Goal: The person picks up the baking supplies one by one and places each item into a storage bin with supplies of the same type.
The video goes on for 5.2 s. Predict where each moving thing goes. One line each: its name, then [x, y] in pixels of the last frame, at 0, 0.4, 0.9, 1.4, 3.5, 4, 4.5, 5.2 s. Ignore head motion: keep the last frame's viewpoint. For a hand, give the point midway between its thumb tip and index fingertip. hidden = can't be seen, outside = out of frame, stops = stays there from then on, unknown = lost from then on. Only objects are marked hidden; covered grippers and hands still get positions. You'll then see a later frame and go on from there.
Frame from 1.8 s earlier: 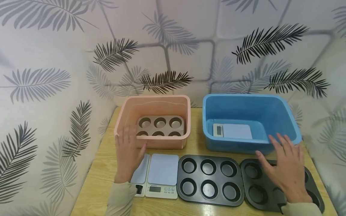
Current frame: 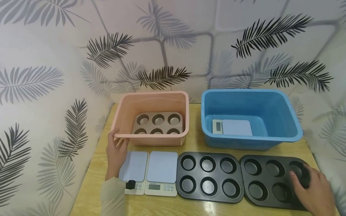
black six-cup muffin pan: [278, 181] [278, 181] [279, 181] [279, 181] hidden hidden [274, 164] [242, 139]
pink plastic storage bin: [153, 117] [153, 117] [153, 117] [162, 116] stops
left hand: [129, 131] [129, 132] [130, 133] [135, 132] stops
right hand: [291, 163] [295, 166] [298, 173] [295, 172] unknown

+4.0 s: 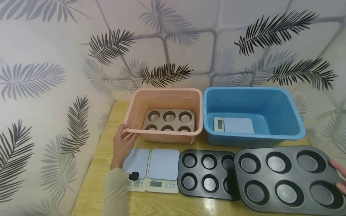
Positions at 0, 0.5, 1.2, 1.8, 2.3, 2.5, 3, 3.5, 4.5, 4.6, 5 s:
black six-cup muffin pan: hidden [277, 162] [245, 137] [230, 121] [215, 121] [210, 118] [198, 115] [184, 110] [168, 108] [166, 108] [164, 111]

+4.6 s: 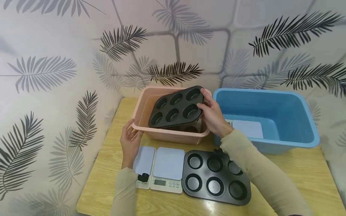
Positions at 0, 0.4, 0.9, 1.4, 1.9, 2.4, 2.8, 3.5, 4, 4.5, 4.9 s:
black six-cup muffin pan: [175, 107] [172, 110] [172, 113] [175, 121] stops
right hand: [199, 96] [195, 98] [193, 101] [194, 103] [193, 105] [197, 107] [204, 109] [217, 128] [226, 146] [232, 151] [238, 156]

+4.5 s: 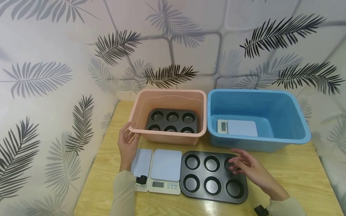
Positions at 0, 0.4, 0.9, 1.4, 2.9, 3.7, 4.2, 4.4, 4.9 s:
black six-cup muffin pan: [213, 175] [213, 175] [213, 175] [213, 175] [214, 176] [215, 176] [217, 174] [217, 173] [220, 171]
right hand: [228, 151] [233, 155] [238, 158] [240, 162] [239, 164] [240, 161] [243, 159] [244, 157] [248, 154]

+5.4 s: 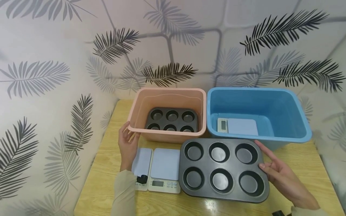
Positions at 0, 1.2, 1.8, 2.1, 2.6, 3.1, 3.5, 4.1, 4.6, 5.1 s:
black six-cup muffin pan: [221, 167] [205, 130] [195, 117] [190, 114] [181, 111] [176, 109] [172, 109] [166, 113] [167, 117] [172, 121]
right hand: [252, 148] [239, 122] [227, 110] [222, 105] [210, 98] [204, 94] [195, 96] [186, 98] [184, 102] [184, 104]

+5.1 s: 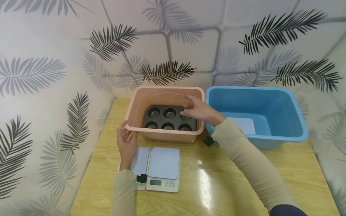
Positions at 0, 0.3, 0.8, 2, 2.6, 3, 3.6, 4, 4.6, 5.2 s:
left hand: [136, 124] [137, 124] [137, 124] [129, 139] [128, 144] [129, 147] [130, 151] stops
right hand: [182, 103] [185, 105] [189, 106] [214, 108] [235, 109] [250, 112] [273, 117] [287, 119] [296, 125] [294, 130]

